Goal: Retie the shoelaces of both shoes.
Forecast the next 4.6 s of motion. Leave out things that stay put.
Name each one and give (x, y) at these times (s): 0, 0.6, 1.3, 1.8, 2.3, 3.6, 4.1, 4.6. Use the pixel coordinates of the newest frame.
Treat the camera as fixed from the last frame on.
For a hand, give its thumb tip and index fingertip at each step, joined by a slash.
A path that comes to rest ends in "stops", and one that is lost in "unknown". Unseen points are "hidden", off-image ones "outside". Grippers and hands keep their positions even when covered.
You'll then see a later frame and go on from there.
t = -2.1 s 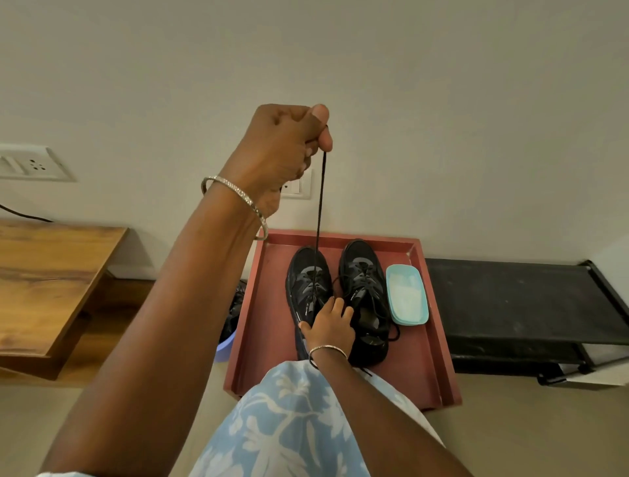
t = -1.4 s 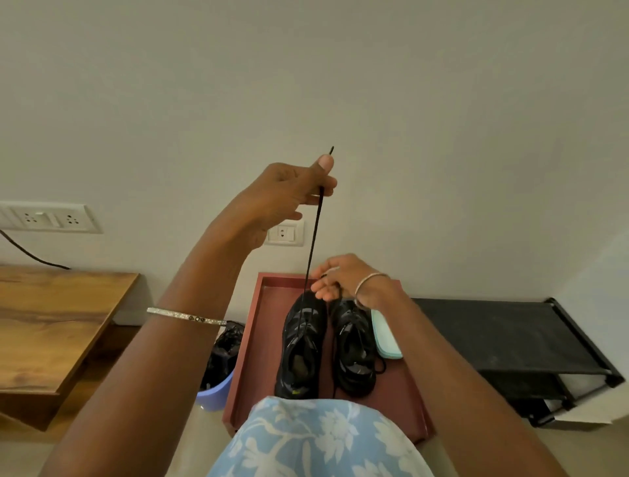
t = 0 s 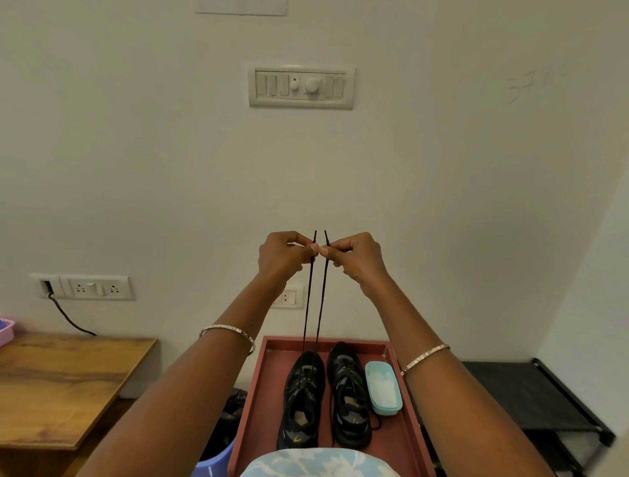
black shoelace: (314, 290) (315, 295) (324, 291) (321, 290) (315, 282) (302, 389) (304, 390) (303, 394)
left hand: (317, 245)/(313, 247) (317, 255)/(321, 256) (334, 264)/(326, 262) (321, 263)/(317, 265) (310, 248)/(308, 252) (244, 384)/(240, 377) (296, 388)/(295, 391) (287, 392)/(288, 396)
right hand: (321, 248)/(324, 249) (323, 253)/(328, 250) (334, 254)/(330, 265) (334, 251)/(334, 261) (334, 251)/(327, 264) (376, 407)/(394, 411) (314, 390)/(315, 393) (321, 396)/(321, 397)

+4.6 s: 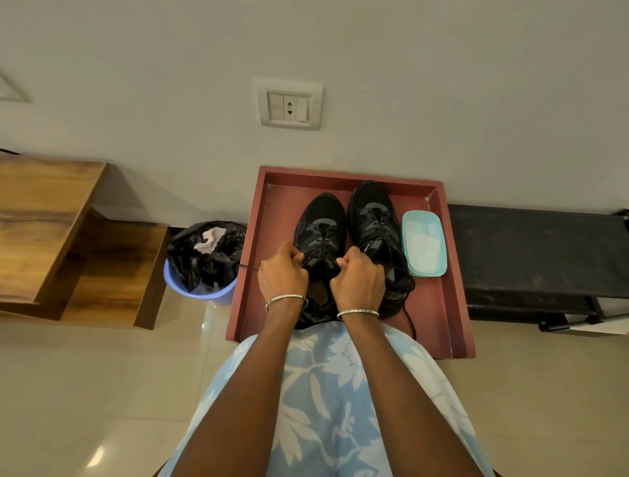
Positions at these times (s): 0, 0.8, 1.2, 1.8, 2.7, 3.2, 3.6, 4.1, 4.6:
black shoelace: (319, 261) (322, 259) (325, 252) (326, 237) (331, 230) (329, 235) (333, 237) (331, 236) (330, 243)
left hand: (296, 256)/(298, 261) (306, 240)/(313, 258) (292, 241)/(297, 247) (312, 241)/(319, 231) (329, 233)/(326, 228) (328, 234)/(328, 231) (331, 242)/(331, 239) (329, 237)/(326, 239) (325, 235)/(326, 241)
right hand: (343, 264)/(344, 266) (336, 264)/(329, 279) (360, 242)/(348, 242) (341, 239)/(336, 227) (332, 233)/(331, 230) (334, 232)/(328, 234) (337, 227)/(331, 233) (332, 227)/(332, 230) (330, 248)/(335, 243)

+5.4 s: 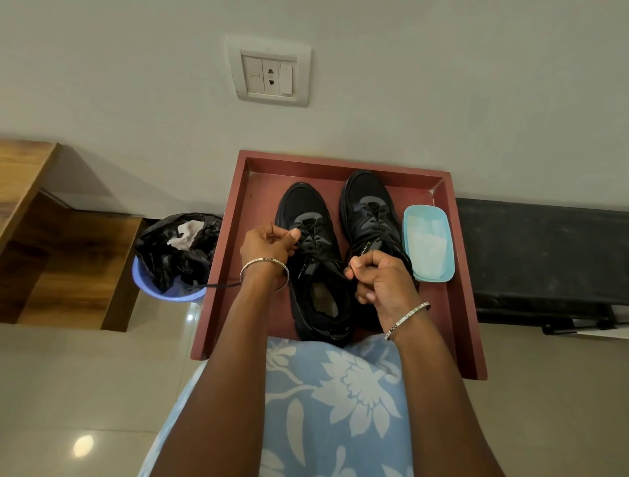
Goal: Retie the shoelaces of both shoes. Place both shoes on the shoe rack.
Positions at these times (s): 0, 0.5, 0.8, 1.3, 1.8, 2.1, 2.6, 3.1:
black sneaker: (313, 262) (313, 262) (313, 262) (312, 260) (310, 244) (313, 229) (418, 164) (543, 180)
black sneaker: (374, 238) (374, 238) (374, 238) (381, 260) (374, 240) (383, 217) (564, 134) outside
black shoelace: (316, 256) (316, 256) (314, 260) (314, 256) (312, 239) (315, 223) (424, 152) (549, 172)
left hand: (298, 231)/(291, 238) (297, 233)/(293, 240) (285, 253)/(287, 251) (356, 341)/(325, 314) (341, 322)/(324, 307) (346, 315)/(326, 303) (472, 288)/(442, 261) (621, 263)/(574, 245)
right hand: (351, 263)/(357, 269) (343, 266)/(346, 275) (374, 287)/(371, 270) (374, 328)/(388, 300) (364, 319)/(381, 306) (374, 311)/(393, 296) (545, 288)/(576, 266) outside

